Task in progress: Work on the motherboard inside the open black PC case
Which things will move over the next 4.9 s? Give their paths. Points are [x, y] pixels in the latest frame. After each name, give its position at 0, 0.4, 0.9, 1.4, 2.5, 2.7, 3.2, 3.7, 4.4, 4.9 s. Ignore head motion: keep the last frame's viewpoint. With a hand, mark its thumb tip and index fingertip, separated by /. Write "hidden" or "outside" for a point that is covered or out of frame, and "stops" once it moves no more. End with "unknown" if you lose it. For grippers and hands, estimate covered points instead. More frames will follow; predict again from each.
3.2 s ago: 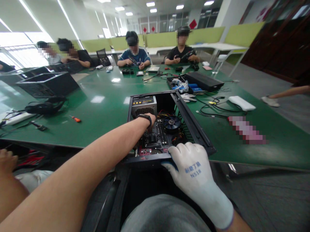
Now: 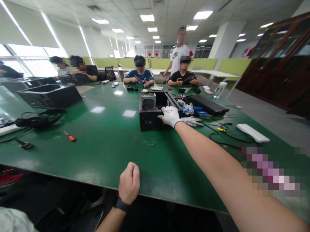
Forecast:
open black PC case: [158, 111] [157, 110] [158, 116] [164, 136] [176, 165] stops
RAM stick: hidden hidden [136, 171] [136, 164] hidden hidden hidden hidden hidden hidden
left hand: [136, 168]/[137, 173] [138, 169]/[138, 173] [139, 167]/[139, 171] [139, 168]/[140, 161] [155, 161]/[155, 151] [153, 162]/[154, 150] [150, 160]/[152, 148] stops
right hand: [161, 116]/[163, 111] [160, 114]/[162, 109] [160, 123]/[162, 117] [165, 155]/[171, 147] [175, 208]/[182, 196] stops

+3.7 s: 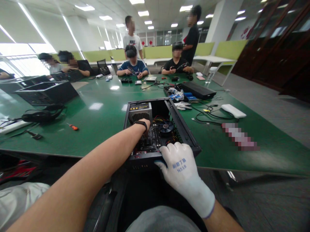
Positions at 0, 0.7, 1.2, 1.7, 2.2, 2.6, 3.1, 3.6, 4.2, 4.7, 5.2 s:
open black PC case: [159, 133] [159, 132] [159, 132] [159, 132] [159, 132] [159, 132] [159, 132] [158, 133] [150, 110] [148, 99] [148, 99]
left hand: [144, 137]/[146, 130] [143, 137]/[146, 129] [144, 138]/[146, 129] [143, 137]/[146, 130] [144, 137]/[146, 131] [144, 138]/[146, 130] [145, 139]/[146, 131] [158, 122]/[156, 123] [130, 132]/[131, 139] [134, 144]/[135, 149] [134, 146]/[136, 149]
right hand: [159, 161]/[163, 154] [159, 160]/[163, 154] [158, 161]/[163, 153] [158, 161]/[162, 153] [158, 161]/[162, 153] [158, 161]/[162, 153] [158, 160]/[163, 153] [159, 160]/[163, 154] [151, 119]/[156, 114] [151, 104]/[152, 99] [150, 104]/[152, 99]

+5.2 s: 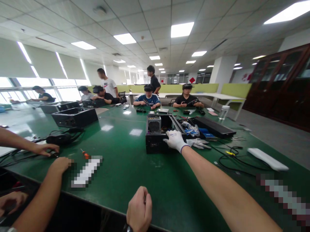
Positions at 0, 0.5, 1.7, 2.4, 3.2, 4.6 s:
open black PC case: [164, 134] [166, 149] [182, 186] stops
left hand: [147, 195]/[148, 200] [147, 191]/[147, 184] [160, 186]/[162, 172] [157, 183]/[159, 172] stops
right hand: [166, 140]/[168, 135] [166, 159]/[171, 153] outside/[190, 229] outside/[190, 229] outside/[191, 229] outside/[191, 225]

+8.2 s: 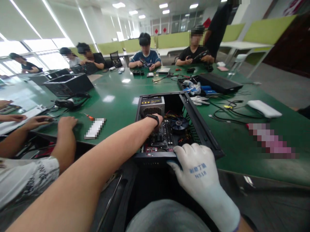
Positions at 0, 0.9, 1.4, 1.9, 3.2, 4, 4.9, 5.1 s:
open black PC case: [173, 129] [174, 129] [174, 129] [173, 128] [161, 98] [160, 91] [165, 112] [168, 118]
RAM stick: hidden hidden hidden hidden hidden [146, 142] [133, 123] [142, 109]
left hand: [155, 134]/[157, 125] [157, 133]/[157, 124] [157, 134]/[158, 124] [156, 134]/[157, 128] [143, 122]/[140, 131] [149, 137]/[148, 142] [138, 126]/[135, 118] [146, 114]/[145, 104]
right hand: [173, 160]/[177, 154] [172, 160]/[177, 153] [173, 160]/[177, 154] [172, 161]/[176, 154] [161, 105]/[166, 100] [161, 95]/[164, 90] [164, 126]/[170, 121] [167, 137]/[172, 131]

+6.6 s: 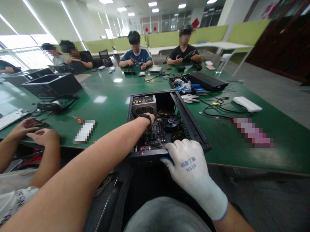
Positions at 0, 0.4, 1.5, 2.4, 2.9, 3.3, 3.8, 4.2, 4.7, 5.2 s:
open black PC case: [164, 127] [164, 127] [165, 127] [165, 127] [165, 127] [164, 128] [160, 119] [153, 97] [152, 88] [151, 91]
left hand: [148, 132]/[150, 125] [148, 132]/[150, 124] [149, 131]/[150, 124] [149, 132]/[150, 125] [153, 132]/[151, 125] [163, 117]/[159, 119] [140, 110]/[135, 122] [141, 133]/[139, 140] [144, 135]/[144, 141] [144, 135]/[144, 139]
right hand: [165, 157]/[169, 150] [165, 157]/[169, 150] [164, 157]/[169, 150] [165, 157]/[169, 149] [165, 156]/[169, 150] [164, 157]/[170, 149] [160, 136]/[167, 131] [152, 104]/[158, 99] [153, 92]/[155, 87] [150, 96]/[155, 92]

